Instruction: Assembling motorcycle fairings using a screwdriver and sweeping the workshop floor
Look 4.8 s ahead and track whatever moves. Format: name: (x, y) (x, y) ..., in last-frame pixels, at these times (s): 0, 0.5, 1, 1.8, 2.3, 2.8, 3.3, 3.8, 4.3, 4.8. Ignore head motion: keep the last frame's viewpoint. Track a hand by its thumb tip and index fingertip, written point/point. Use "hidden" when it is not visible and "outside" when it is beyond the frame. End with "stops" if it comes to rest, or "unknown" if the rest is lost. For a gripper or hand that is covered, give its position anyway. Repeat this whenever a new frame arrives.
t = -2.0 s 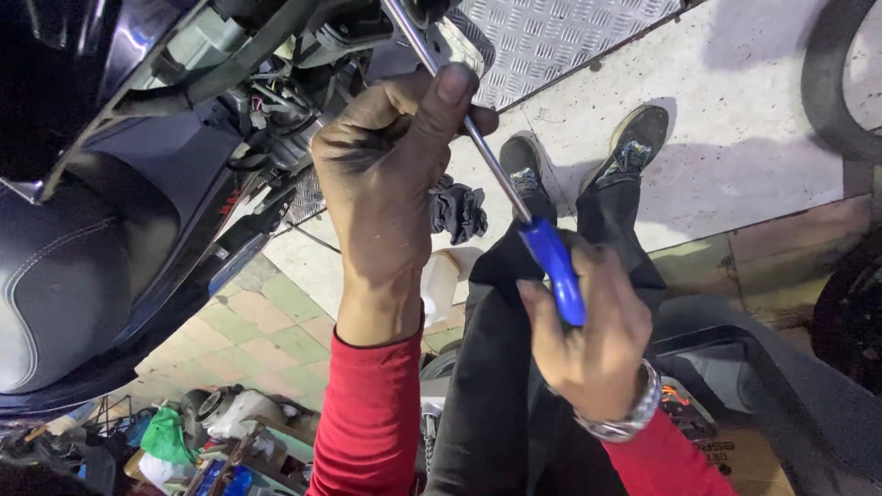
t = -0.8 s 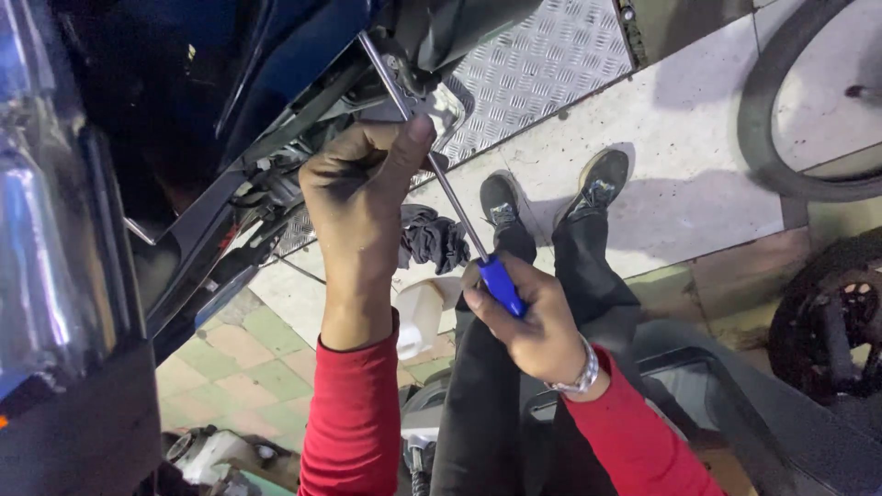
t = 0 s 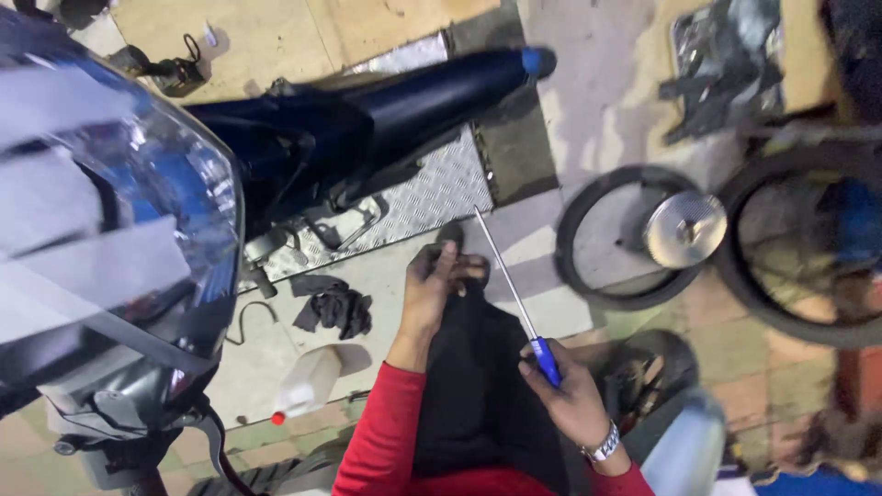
blue-handled screwdriver: (518, 298) (569, 24) outside outside outside outside outside outside outside outside
small metal screw: hidden hidden outside outside outside (203, 66) (267, 86) (282, 109) (271, 109) hidden
left hand: (450, 242)/(457, 254) (442, 9)/(435, 15) outside outside outside (199, 55)/(188, 52) (263, 74)/(253, 83) (280, 100)/(266, 101) (268, 99)/(258, 94) (259, 75)/(259, 79)
right hand: (522, 364)/(522, 354) (631, 86)/(627, 78) outside outside outside outside outside outside outside outside

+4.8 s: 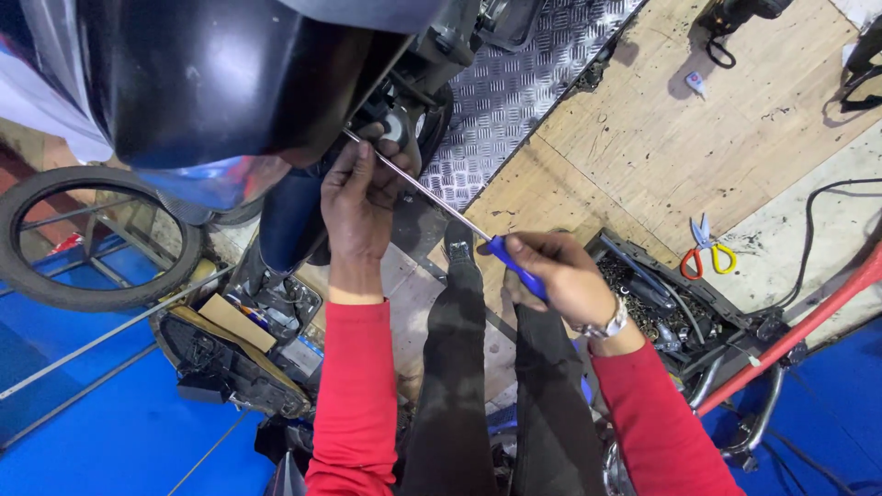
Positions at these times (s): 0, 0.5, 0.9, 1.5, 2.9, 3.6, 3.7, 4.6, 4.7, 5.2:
blue-handled screwdriver: (446, 209) (464, 216) (459, 210) (459, 210) (458, 203) (448, 213) (447, 212) (456, 209) stops
left hand: (365, 146)/(378, 139) (374, 141)/(381, 148) (323, 166)/(331, 165) (322, 176)/(293, 183) (436, 184)/(436, 190) (430, 192)/(430, 193) (430, 188)/(427, 201) (431, 177)/(430, 193) (430, 177)/(432, 185) (428, 181)/(433, 185)
right hand: (510, 243)/(490, 248) (555, 277)/(542, 247) (540, 271)/(542, 248) (517, 261)/(529, 248) (549, 277)/(577, 229) (547, 274)/(544, 237) (517, 297)/(552, 244) (524, 288)/(559, 242) (532, 286)/(546, 252) (545, 273)/(545, 270)

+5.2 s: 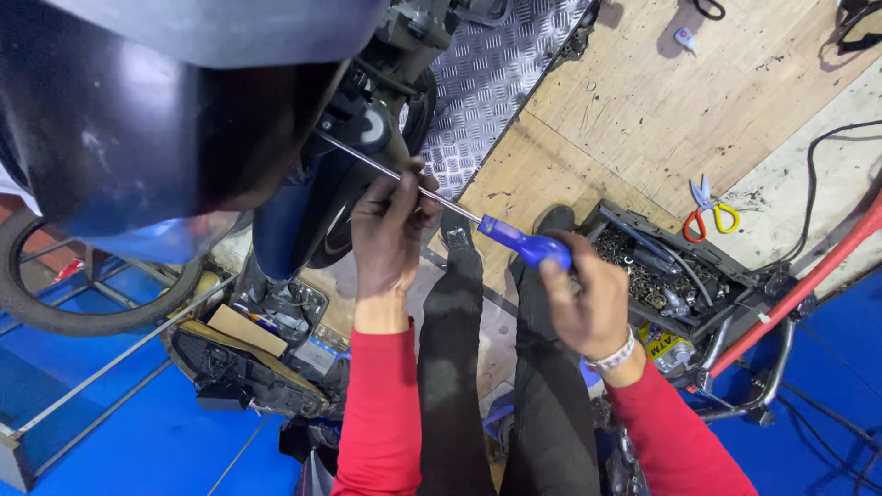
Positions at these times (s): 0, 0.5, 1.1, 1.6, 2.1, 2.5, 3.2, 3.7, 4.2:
blue-handled screwdriver: (444, 201) (447, 195) (430, 212) (426, 205) (450, 233) (306, 307) (264, 304) (192, 282) (123, 258)
motorcycle handlebar with taped headlight cowl: (158, 110) (158, 110) (158, 110) (158, 110) (158, 110) (143, 16) outside outside outside
left hand: (412, 172)/(418, 175) (410, 169)/(418, 176) (395, 174)/(404, 187) (397, 170)/(407, 185) (487, 218)/(485, 222) (310, 285)/(322, 305) (254, 282)/(258, 294) (198, 265)/(207, 281) (129, 240)/(133, 257)
right hand: (542, 257)/(542, 253) (543, 245)/(534, 222) (518, 242)/(528, 294) (479, 270)/(484, 239) (498, 301)/(502, 273) outside outside unknown

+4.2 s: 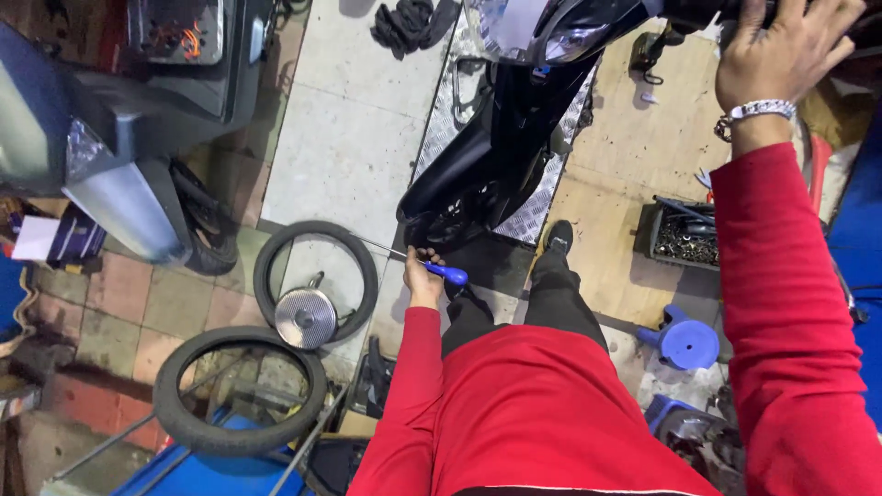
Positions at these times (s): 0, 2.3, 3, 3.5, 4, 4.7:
blue-handled screwdriver: (411, 258) (506, 281) (465, 240) (457, 237) (480, 236) (714, 270)
motorcycle handlebar with taped headlight cowl: (558, 21) hidden hidden (545, 17) outside outside
left hand: (413, 244)/(421, 251) (489, 266)/(507, 268) (470, 231)/(484, 239) (465, 228)/(472, 239) (492, 226)/(495, 234) (729, 283)/(719, 287)

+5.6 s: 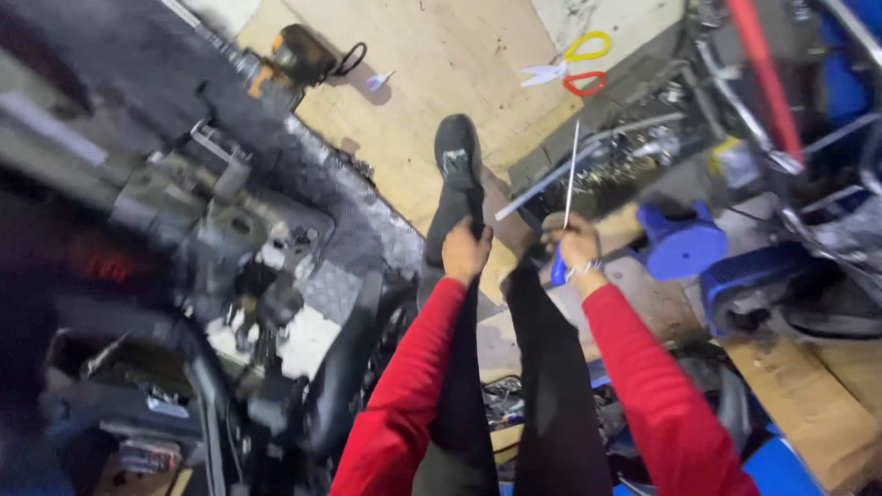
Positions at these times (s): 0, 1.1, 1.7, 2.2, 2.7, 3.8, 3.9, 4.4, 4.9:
blue-handled screwdriver: (568, 204) (558, 133) (546, 137) (461, 98) hidden outside outside outside outside
scissors with red and yellow handles: (569, 68) (569, 68) (486, 133) (430, 90) outside outside outside outside outside
left hand: (492, 229)/(482, 224) (504, 99)/(506, 75) (472, 144)/(467, 139) (458, 139)/(450, 131) outside outside outside outside outside
right hand: (552, 223)/(547, 218) (537, 124)/(530, 133) (523, 138)/(506, 147) (406, 108)/(430, 105) outside outside outside outside outside

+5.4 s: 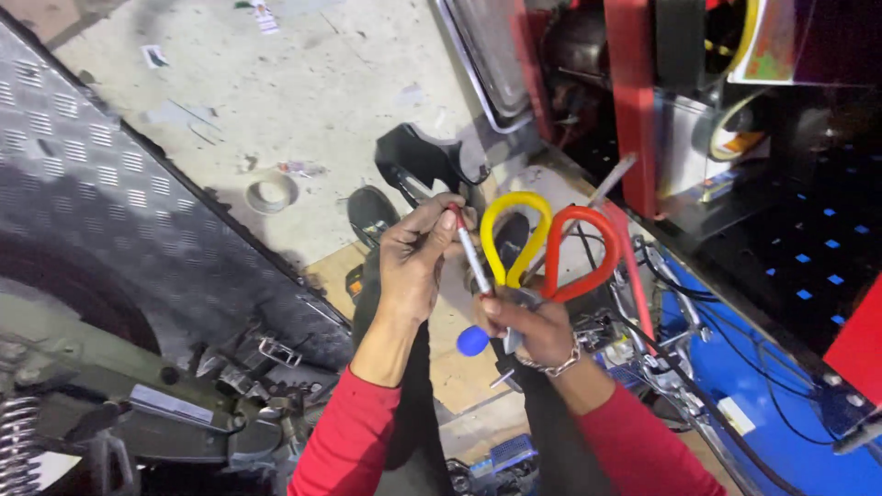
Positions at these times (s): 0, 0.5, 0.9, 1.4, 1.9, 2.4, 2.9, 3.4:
blue-handled screwdriver: (549, 255) (655, 270) (638, 277) outside hidden hidden hidden hidden
scissors with red and yellow handles: (535, 273) (651, 284) (633, 307) outside hidden hidden hidden hidden
white pen with red ends: (471, 252) (579, 265) hidden hidden hidden hidden hidden hidden
left hand: (450, 212)/(457, 198) (557, 241)/(550, 227) (676, 223)/(658, 190) outside unknown
right hand: (484, 302)/(501, 319) (613, 289)/(610, 314) (602, 317)/(594, 318) outside unknown

